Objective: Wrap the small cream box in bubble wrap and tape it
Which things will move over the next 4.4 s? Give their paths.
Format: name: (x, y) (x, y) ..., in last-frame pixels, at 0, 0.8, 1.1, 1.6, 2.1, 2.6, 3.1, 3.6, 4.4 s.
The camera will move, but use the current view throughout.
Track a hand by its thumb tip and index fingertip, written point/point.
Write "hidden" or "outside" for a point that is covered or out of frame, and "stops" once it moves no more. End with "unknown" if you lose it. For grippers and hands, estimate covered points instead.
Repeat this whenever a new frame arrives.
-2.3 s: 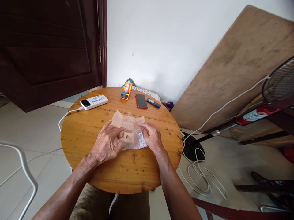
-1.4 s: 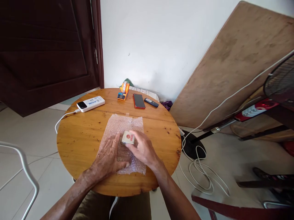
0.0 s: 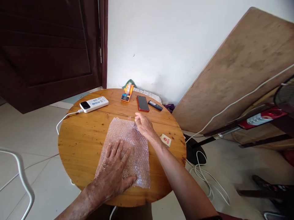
small cream box: (165, 141) (165, 141) (165, 141) (165, 141) (165, 141) (163, 140) (128, 142) stops
pink bubble wrap sheet: (125, 152) (126, 147) (125, 147) (126, 147) (127, 146) (127, 146) (127, 146) (127, 146) (126, 136)
left hand: (133, 177)/(131, 149) (134, 170)/(133, 143) (130, 167)/(129, 143) (123, 165)/(120, 144) (119, 157)/(118, 141) (116, 156)/(117, 138) (112, 156)/(116, 137) (110, 156)/(116, 137) (118, 153)/(120, 150)
right hand: (137, 119)/(134, 114) (134, 112)/(131, 110) (132, 139)/(127, 134) (133, 139)/(136, 130) (151, 141)/(152, 131) (160, 142)/(163, 132) (131, 150)/(127, 134) (133, 151)/(130, 134) (141, 151)/(138, 154)

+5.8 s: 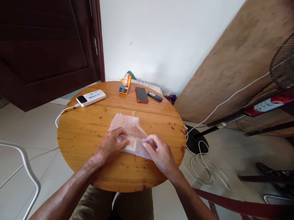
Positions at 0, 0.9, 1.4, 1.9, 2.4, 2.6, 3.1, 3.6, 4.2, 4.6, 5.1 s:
pink bubble wrap sheet: (129, 136) (127, 133) (130, 132) (135, 130) (138, 135) (137, 135) (137, 134) (134, 133) (132, 130) (133, 128) (132, 131)
left hand: (126, 140)/(127, 139) (117, 137)/(119, 133) (109, 139)/(107, 135) (128, 139)/(128, 140) (125, 146)/(128, 150) (129, 144)/(127, 149) (130, 144)/(130, 143) (133, 143)/(133, 145) (129, 146)/(132, 133) (135, 144)/(133, 131) (129, 146)/(133, 135)
right hand: (145, 143)/(146, 143) (128, 152)/(123, 143) (125, 150)/(123, 143) (127, 149)/(125, 133) (150, 144)/(148, 133) (152, 146)/(155, 136) (145, 143)/(149, 129) (137, 135)/(140, 128) (138, 140)/(138, 129) (139, 142)/(137, 126) (141, 132)/(139, 123)

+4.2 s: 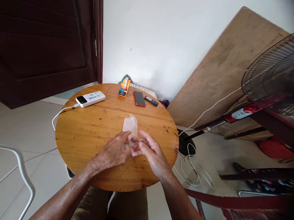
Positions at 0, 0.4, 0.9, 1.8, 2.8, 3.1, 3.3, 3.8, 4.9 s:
pink bubble wrap sheet: (131, 132) (131, 130) (131, 132) (131, 133) (132, 132) (131, 132) (133, 131) (132, 142) (128, 150)
left hand: (129, 147)/(132, 134) (135, 145)/(132, 133) (128, 147)/(132, 136) (128, 146)/(132, 144) (128, 147)/(132, 145) (129, 147)/(132, 145) (129, 147)/(132, 145) (126, 146)/(127, 142) (120, 154)/(127, 144)
right hand: (138, 141)/(138, 131) (139, 143)/(136, 128) (141, 134)/(139, 125) (132, 127)/(135, 135) (133, 124)/(137, 127) (131, 124)/(134, 124) (133, 124)/(137, 125) (137, 141)/(136, 142) (135, 158)/(127, 152)

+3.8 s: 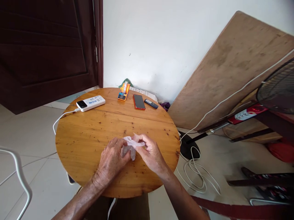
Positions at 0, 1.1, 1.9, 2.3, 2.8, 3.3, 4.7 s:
pink bubble wrap sheet: (131, 146) (127, 154) (126, 143) stops
left hand: (125, 150)/(126, 146) (119, 158)/(126, 148) (123, 137)/(121, 142) (125, 135)/(124, 137) (126, 139)/(125, 136) (129, 141)/(124, 129) (128, 142)/(126, 129)
right hand: (136, 144)/(135, 146) (135, 162)/(126, 157) (129, 144)/(128, 132) (127, 147)/(130, 129) (128, 143)/(131, 129) (129, 143)/(132, 129) (131, 143)/(133, 132)

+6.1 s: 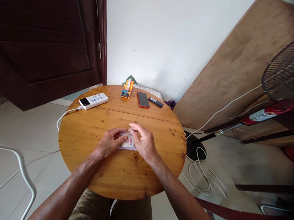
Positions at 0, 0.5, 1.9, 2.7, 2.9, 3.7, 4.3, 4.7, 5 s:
left hand: (129, 137)/(128, 132) (128, 136)/(128, 134) (127, 137)/(125, 127) (117, 127)/(115, 125) (117, 127)/(115, 125) (120, 131)/(120, 128) (126, 137)/(126, 130) stops
right hand: (133, 130)/(128, 125) (132, 133)/(126, 129) (143, 128)/(139, 125) (144, 126)/(136, 128) (143, 126)/(136, 128) (142, 127)/(135, 128) (139, 130)/(135, 128) (133, 146)/(133, 128) (133, 145)/(133, 129)

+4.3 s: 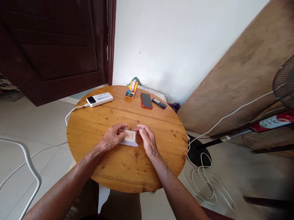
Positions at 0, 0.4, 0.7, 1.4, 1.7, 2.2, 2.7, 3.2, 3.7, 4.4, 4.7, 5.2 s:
pink bubble wrap sheet: (130, 139) (129, 138) (129, 139) (129, 139) (129, 139) (129, 139) (129, 140) (132, 139) (134, 134) (132, 131) (134, 131) (135, 133)
left hand: (128, 134)/(128, 128) (127, 133)/(129, 128) (128, 133)/(129, 127) (126, 130)/(126, 124) (123, 132)/(125, 125) (126, 132)/(126, 126) (129, 133)/(128, 127) (133, 143)/(130, 123) (135, 143)/(130, 119) (130, 138)/(135, 130) (132, 138)/(133, 130) (133, 140)/(132, 128)
right hand: (140, 129)/(137, 127) (135, 143)/(135, 126) (134, 143)/(135, 128) (134, 139)/(133, 128) (134, 138)/(132, 130) (134, 138)/(133, 131) (136, 134)/(133, 136) (140, 126)/(138, 128) (143, 107)/(141, 108) (138, 118)/(140, 121) (141, 127)/(140, 131) (152, 132)/(151, 136)

